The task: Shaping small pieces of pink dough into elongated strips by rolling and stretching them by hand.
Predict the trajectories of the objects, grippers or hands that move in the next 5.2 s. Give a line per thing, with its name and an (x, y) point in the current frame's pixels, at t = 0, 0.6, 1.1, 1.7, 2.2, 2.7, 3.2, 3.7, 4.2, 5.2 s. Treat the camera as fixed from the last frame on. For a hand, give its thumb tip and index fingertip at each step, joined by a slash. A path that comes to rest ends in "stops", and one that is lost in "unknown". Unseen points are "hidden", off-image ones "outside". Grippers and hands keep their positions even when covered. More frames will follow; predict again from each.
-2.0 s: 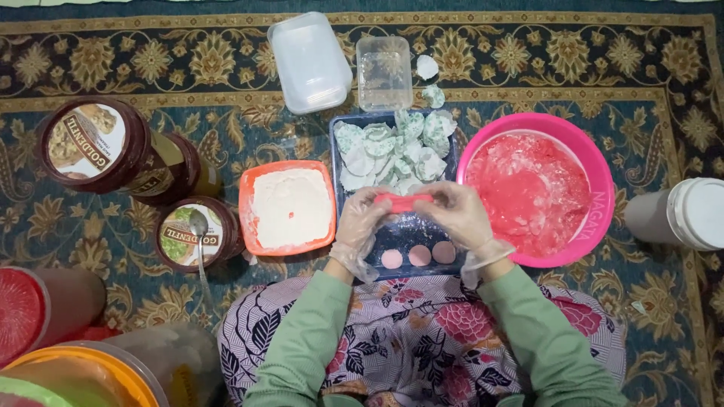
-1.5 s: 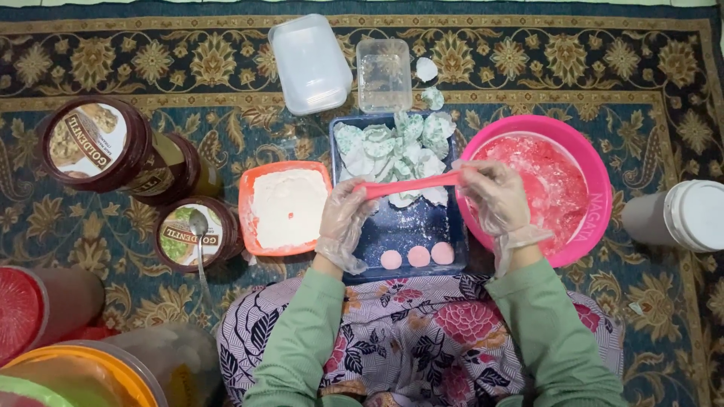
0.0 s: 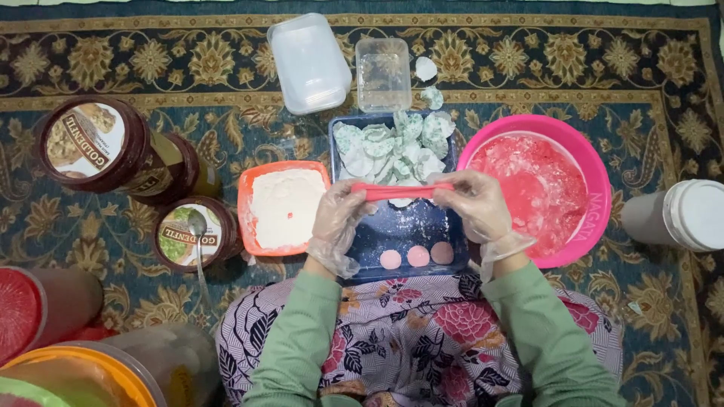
small piece of pink dough: (400, 192) (406, 189) (405, 210) (400, 200) (404, 180) (409, 211) (402, 199) (404, 207) stops
left hand: (366, 190)/(361, 183) (381, 189)/(384, 179) (408, 207)/(406, 198) (375, 195)/(371, 188) (362, 184)/(363, 173) (407, 207)/(409, 194) (390, 197)/(389, 190) (408, 209)/(412, 189) (411, 217)/(409, 192) (417, 224)/(416, 197)
right hand: (432, 194)/(439, 177) (445, 187)/(442, 160) (397, 232)/(401, 194) (423, 201)/(430, 186) (473, 163)/(460, 145) (393, 227)/(414, 166) (419, 198)/(421, 186) (394, 219)/(407, 188) (398, 217)/(405, 195) (406, 207)/(410, 199)

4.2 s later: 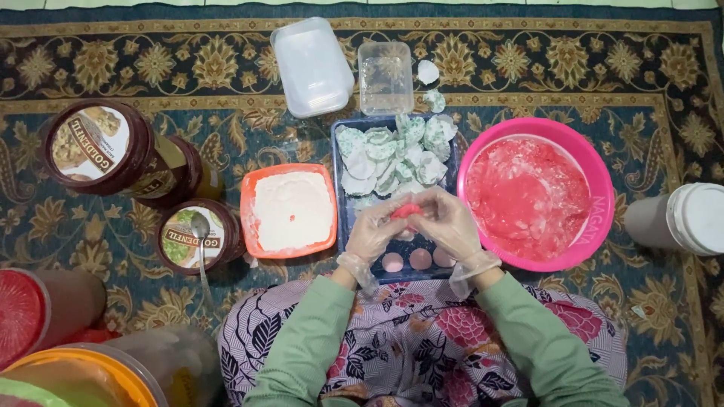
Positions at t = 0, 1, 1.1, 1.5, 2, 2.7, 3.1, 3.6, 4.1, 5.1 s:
left hand: (413, 220)/(412, 195) (420, 227)/(418, 200) (422, 226)/(419, 203) (409, 212)/(411, 209) (414, 211)/(412, 212) (404, 208)/(395, 209) (403, 211)/(404, 207) (408, 212)/(398, 208) (398, 206)/(401, 210) (403, 207)/(405, 204)
right hand: (400, 220)/(407, 198) (408, 210)/(412, 202) (408, 212)/(408, 203) (393, 240)/(394, 199) (409, 203)/(434, 166) (392, 236)/(394, 207) (410, 206)/(423, 182) (403, 223)/(395, 206) (411, 212)/(410, 204) (399, 222)/(416, 188)

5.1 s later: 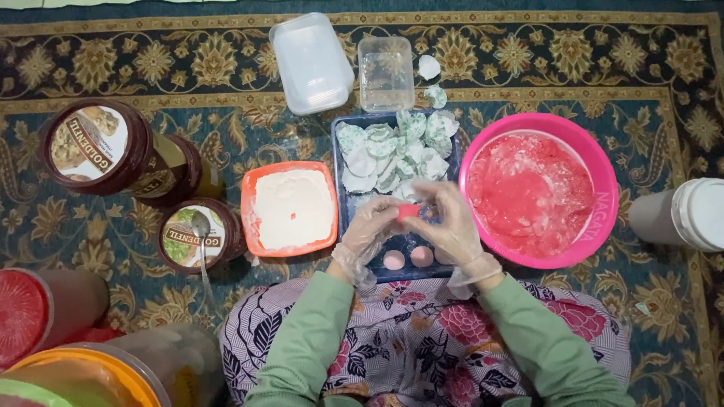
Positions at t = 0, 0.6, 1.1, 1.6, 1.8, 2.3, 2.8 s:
small piece of pink dough: (407, 211) (402, 216) (405, 207) (413, 210) (409, 219) (399, 217) (386, 203)
left hand: (402, 205)/(405, 202) (401, 205)/(394, 202) (412, 219)/(401, 196) (426, 234)/(401, 185) (427, 235)/(415, 195) (420, 222)/(408, 202) (401, 211)/(393, 188)
right hand: (398, 220)/(415, 186) (394, 224)/(395, 206) (414, 204)/(419, 182) (422, 204)/(413, 207) (421, 209)/(406, 213) (406, 210)/(399, 194) (440, 186)/(471, 151)

